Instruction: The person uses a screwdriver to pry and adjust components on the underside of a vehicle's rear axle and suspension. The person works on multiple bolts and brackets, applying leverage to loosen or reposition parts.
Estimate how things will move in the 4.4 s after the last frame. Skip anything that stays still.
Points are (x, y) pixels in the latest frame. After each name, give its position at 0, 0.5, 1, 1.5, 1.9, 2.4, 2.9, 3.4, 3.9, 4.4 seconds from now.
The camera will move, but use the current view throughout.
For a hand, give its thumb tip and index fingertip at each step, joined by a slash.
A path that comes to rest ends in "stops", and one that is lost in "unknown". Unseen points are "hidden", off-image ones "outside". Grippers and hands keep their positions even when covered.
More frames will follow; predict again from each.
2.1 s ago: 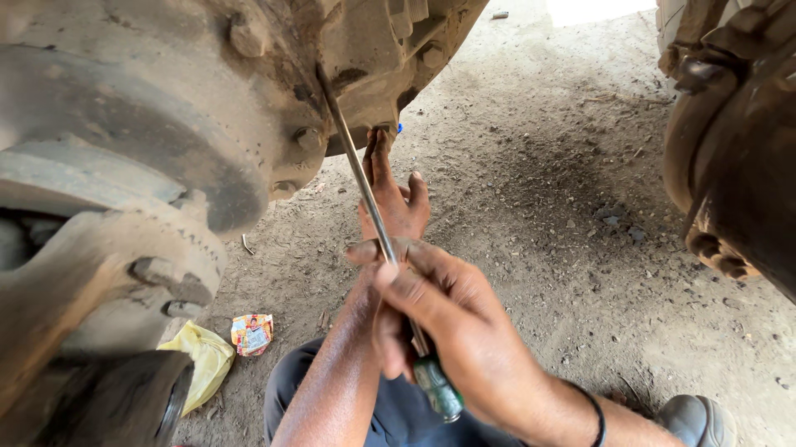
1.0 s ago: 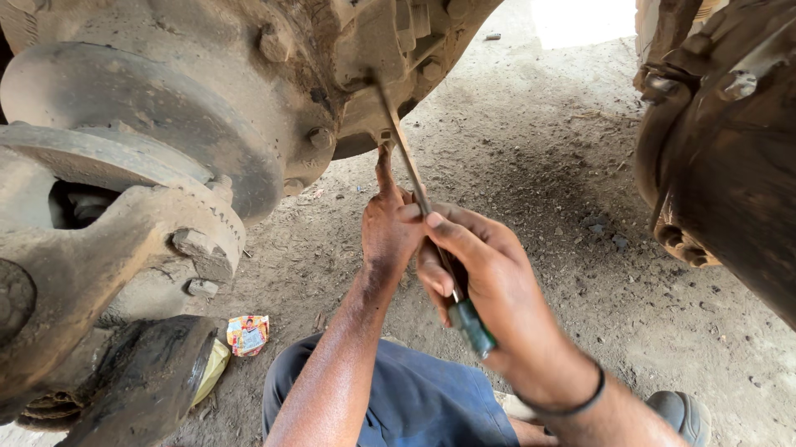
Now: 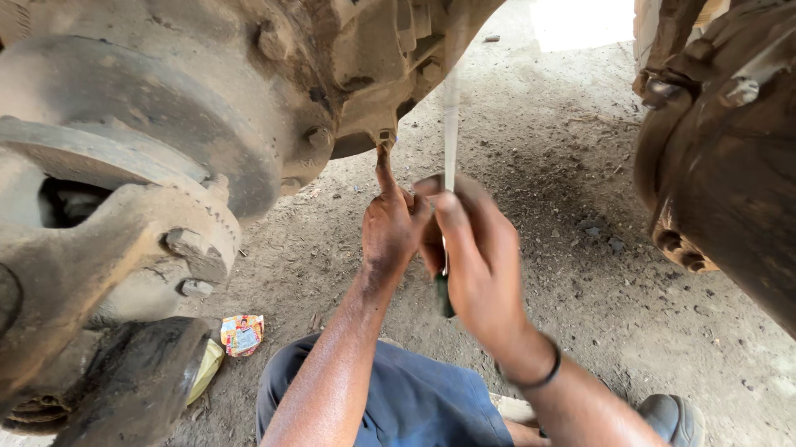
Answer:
long screwdriver with green handle: (450, 161) (423, 194) (426, 195) (447, 187) (438, 188) (425, 206) (464, 188) (446, 187) (446, 177) (462, 164)
left hand: (424, 192)/(373, 151) (414, 185)/(379, 151) (412, 185)/(378, 151) (412, 187)/(373, 150) (413, 187)/(378, 152) (401, 179)/(377, 150) (393, 176)/(374, 145) (394, 179)/(376, 145) (399, 178)/(379, 148) (401, 181)/(377, 147)
right hand: (443, 203)/(415, 204) (426, 206)/(405, 224) (427, 227)/(412, 199) (448, 204)/(448, 180) (442, 217)/(443, 191) (431, 219)/(428, 196) (469, 202)/(450, 181) (453, 205)/(453, 182) (450, 205)/(447, 180) (459, 198)/(461, 176)

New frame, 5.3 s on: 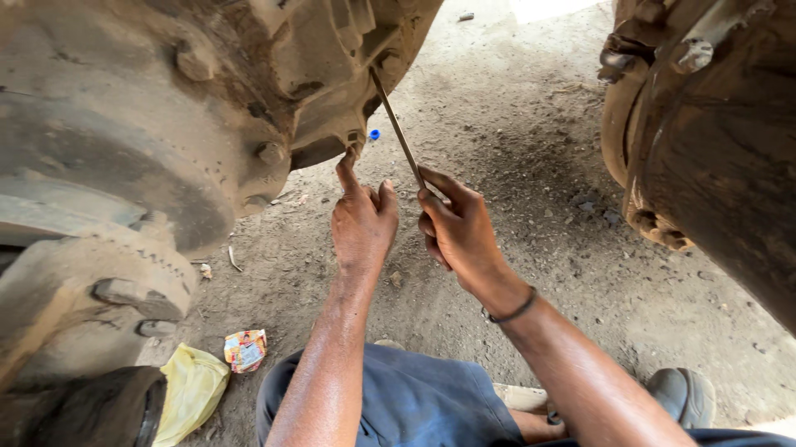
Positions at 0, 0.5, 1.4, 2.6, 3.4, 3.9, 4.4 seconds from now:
long screwdriver with green handle: (415, 171) (407, 175) (388, 182) (418, 160) (366, 184) (349, 170) (348, 188)
left hand: (384, 184)/(344, 156) (384, 185)/(346, 158) (386, 181)/(348, 152) (383, 185)/(349, 152) (381, 182)/(349, 154) (349, 173)/(365, 171) (337, 163)/(358, 169)
right hand: (420, 201)/(418, 177) (424, 190)/(409, 171) (409, 208)/(389, 185) (430, 200)/(404, 199) (390, 234)/(382, 216) (385, 233)/(380, 202) (378, 241)/(368, 216)

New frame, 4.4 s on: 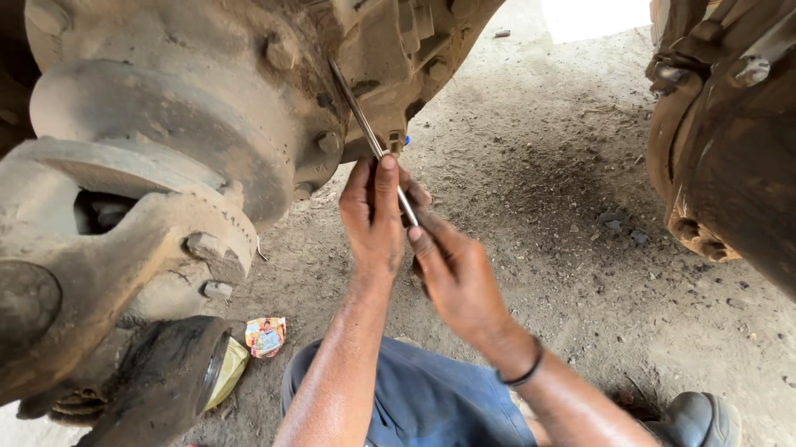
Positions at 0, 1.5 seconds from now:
long screwdriver with green handle: (393, 181) (385, 213)
left hand: (386, 157)/(404, 164) (356, 167)/(312, 136)
right hand: (418, 233)/(408, 210) (408, 248)/(384, 259)

